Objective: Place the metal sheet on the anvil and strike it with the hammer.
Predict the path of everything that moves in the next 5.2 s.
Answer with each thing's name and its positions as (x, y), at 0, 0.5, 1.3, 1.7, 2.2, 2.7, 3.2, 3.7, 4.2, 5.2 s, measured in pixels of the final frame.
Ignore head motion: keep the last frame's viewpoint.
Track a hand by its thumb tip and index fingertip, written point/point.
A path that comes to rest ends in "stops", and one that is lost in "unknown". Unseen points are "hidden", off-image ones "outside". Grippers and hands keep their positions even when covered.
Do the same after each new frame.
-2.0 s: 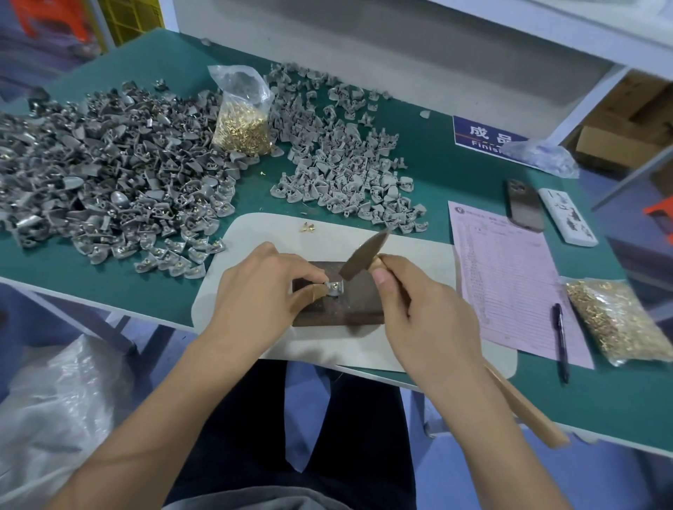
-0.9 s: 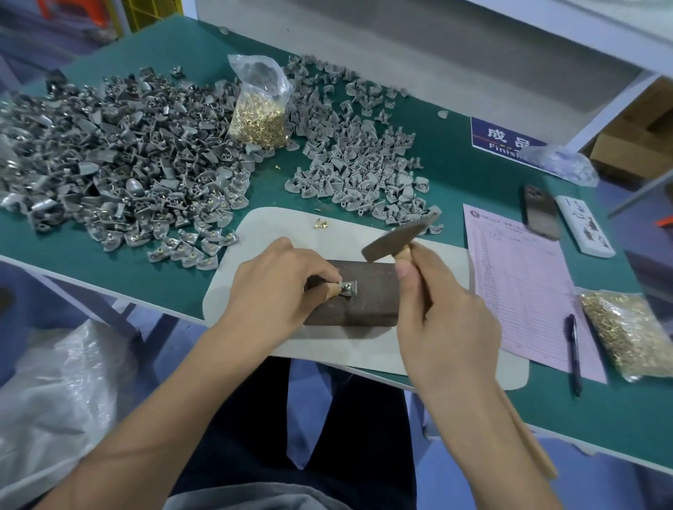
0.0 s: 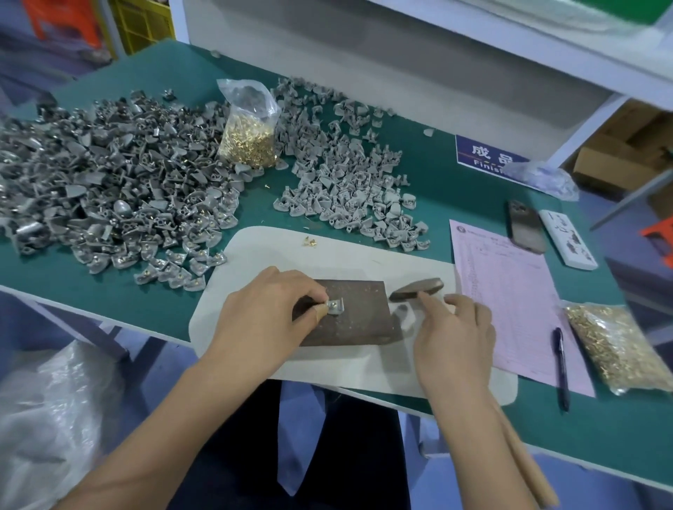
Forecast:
small gray metal piece: (334, 307) (226, 301) hidden hidden hidden hidden hidden hidden hidden hidden
small gray metal piece: hidden hidden hidden hidden hidden hidden (357, 218) (356, 237) (331, 300) (338, 305)
left hand: (327, 305)/(324, 301) (221, 307)/(219, 297) (275, 253)/(279, 252) (312, 235)/(316, 230) (313, 236)/(313, 239) (348, 241)/(350, 251) (359, 223)/(363, 210) (357, 223)/(369, 219) (329, 306)/(337, 292) (340, 296)/(347, 298)
right hand: (436, 325)/(424, 288) (231, 294)/(230, 298) (330, 252)/(326, 253) (345, 260)/(340, 263) (348, 258)/(344, 251) (345, 254)/(353, 246) (361, 252)/(358, 251) (370, 250)/(366, 246) (358, 291)/(356, 285) (368, 307)/(366, 302)

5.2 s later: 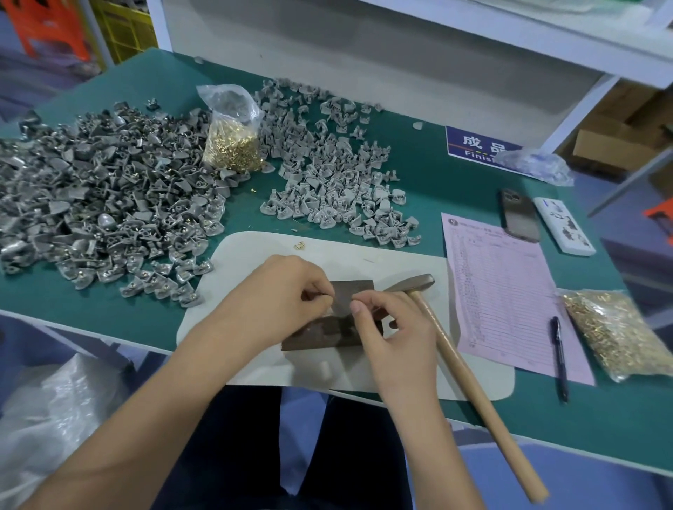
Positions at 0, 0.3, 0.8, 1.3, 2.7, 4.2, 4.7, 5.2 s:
wooden-handled hammer: (410, 285) (410, 285) (410, 285) (410, 285) (410, 285) (364, 288) (362, 273) (377, 272)
left hand: (327, 298)/(335, 299) (324, 299)/(324, 302) (316, 309)/(323, 308) (310, 317)/(321, 311) (316, 312)/(316, 309) stops
right hand: (356, 307)/(352, 302) (338, 309)/(333, 306) (326, 309)/(320, 307) (329, 309)/(321, 318) (327, 311)/(318, 310) (381, 318)/(362, 303) (378, 309)/(365, 290) (395, 310)/(382, 287)

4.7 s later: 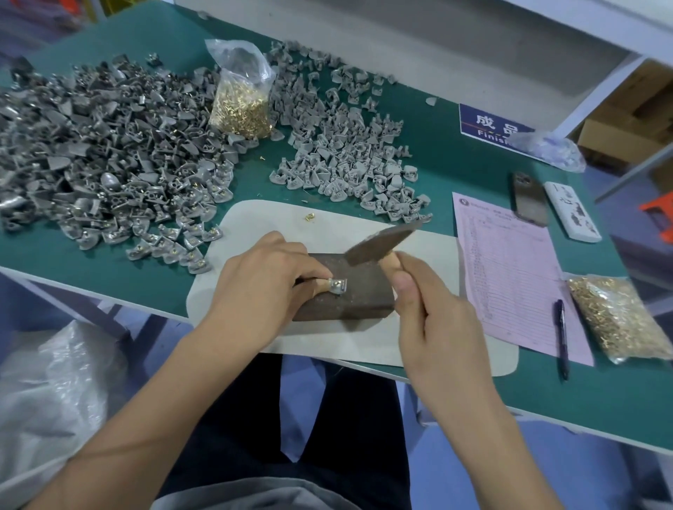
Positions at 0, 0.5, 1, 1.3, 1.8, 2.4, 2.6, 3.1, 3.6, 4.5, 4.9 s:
wooden-handled hammer: (381, 245) (396, 245) (385, 257) (425, 266) stops
small gray metal piece: (338, 286) (337, 289) (336, 289) (339, 288) (240, 273) (178, 246) hidden hidden hidden hidden hidden
left hand: (332, 283)/(329, 280) (333, 283)/(332, 280) (330, 284)/(331, 280) (331, 282)/(330, 281) (232, 276)/(233, 276) (150, 276)/(151, 263) (156, 257)/(155, 243) (279, 227)/(283, 230) (299, 206)/(303, 203) (403, 208)/(395, 228) (439, 208)/(443, 196)
right hand: (399, 280)/(384, 261) (418, 280)/(402, 259) (406, 280)/(394, 261) (446, 297)/(442, 269) (243, 267)/(243, 269) (186, 233)/(186, 239) (176, 221)/(178, 225) (327, 214)/(326, 219) (348, 231)/(346, 240) (410, 216)/(410, 207) (460, 228)/(455, 226)

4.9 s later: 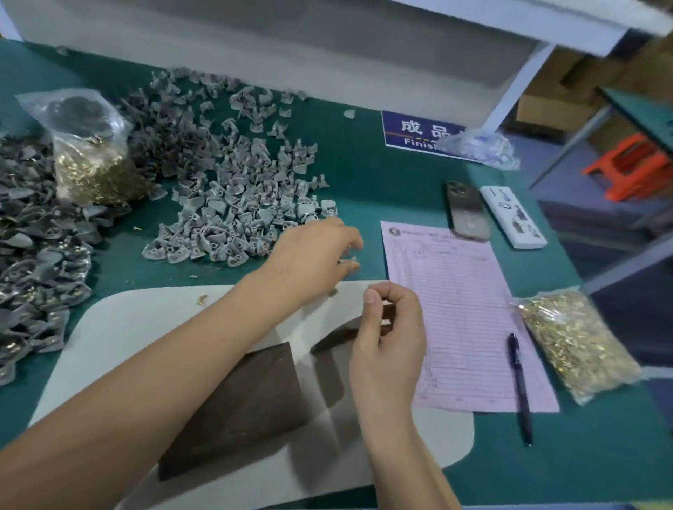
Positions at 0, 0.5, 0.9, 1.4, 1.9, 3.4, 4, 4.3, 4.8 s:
small gray metal piece: (352, 258) (333, 253) (222, 377) (207, 426) (204, 417) (204, 418) (205, 417) (205, 418) (211, 420)
left hand: (358, 257)/(362, 239) (341, 258)/(348, 256) (245, 369)/(246, 373) (184, 398)/(188, 413) (194, 423)/(201, 403) (195, 420)/(197, 411) (194, 419)/(194, 413) (196, 419)/(196, 409) (200, 421)/(198, 420)
right hand: (376, 293)/(368, 291) (360, 310)/(354, 311) (300, 360)/(291, 363) (254, 401)/(251, 406) (213, 404)/(218, 406) (218, 416)/(204, 422) (214, 412)/(211, 417) (215, 409)/(210, 410) (361, 378)/(379, 357)

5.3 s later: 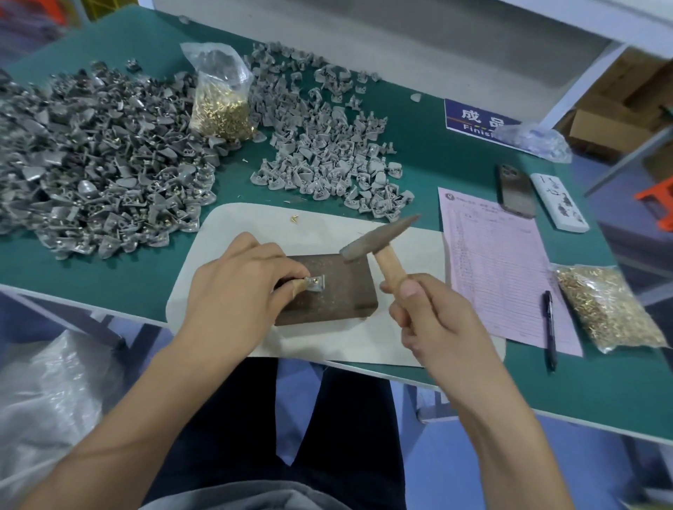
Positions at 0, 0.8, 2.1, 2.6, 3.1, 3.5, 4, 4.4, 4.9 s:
wooden-handled hammer: (379, 239) (350, 247) (377, 240) (413, 254) stops
small gray metal piece: (314, 284) (316, 284) (317, 286) (314, 281) (188, 279) (162, 259) stops
left hand: (304, 284)/(305, 282) (305, 281)/(307, 280) (307, 284)/(307, 282) (301, 281)/(302, 277) (175, 288)/(176, 275) (134, 287)/(131, 274) (265, 220)/(270, 218) (296, 209)/(297, 212) (301, 190)/(298, 197)
right hand: (408, 282)/(385, 299) (372, 287)/(363, 271) (400, 279)/(391, 255) (333, 277)/(331, 265) (195, 277)/(192, 280) (164, 250)/(166, 257) (324, 213)/(320, 218) (334, 213)/(336, 231) (332, 211)/(333, 230)

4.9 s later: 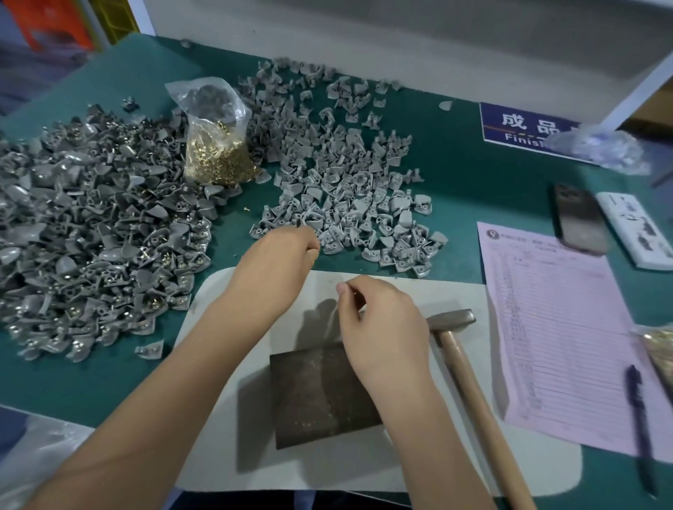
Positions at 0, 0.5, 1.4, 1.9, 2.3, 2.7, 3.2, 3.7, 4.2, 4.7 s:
small gray metal piece: hidden hidden hidden (335, 246) (354, 342) (334, 402) (326, 386) (327, 379) (317, 399) (313, 401)
left hand: (308, 247)/(306, 254) (316, 246)/(308, 259) (325, 234)/(324, 231) (336, 235)/(334, 233) (364, 309)/(361, 309) (321, 358)/(331, 355) (325, 411)/(317, 401) (321, 389)/(314, 383) (310, 397)/(314, 387) (309, 393)/(312, 388)
right hand: (346, 280)/(347, 300) (350, 280)/(348, 293) (379, 282)/(380, 284) (389, 289)/(389, 289) (388, 333)/(391, 338) (392, 392)/(392, 402) (345, 393)/(338, 389) (365, 381)/(360, 388) (334, 395)/(325, 398) (323, 394)/(330, 418)

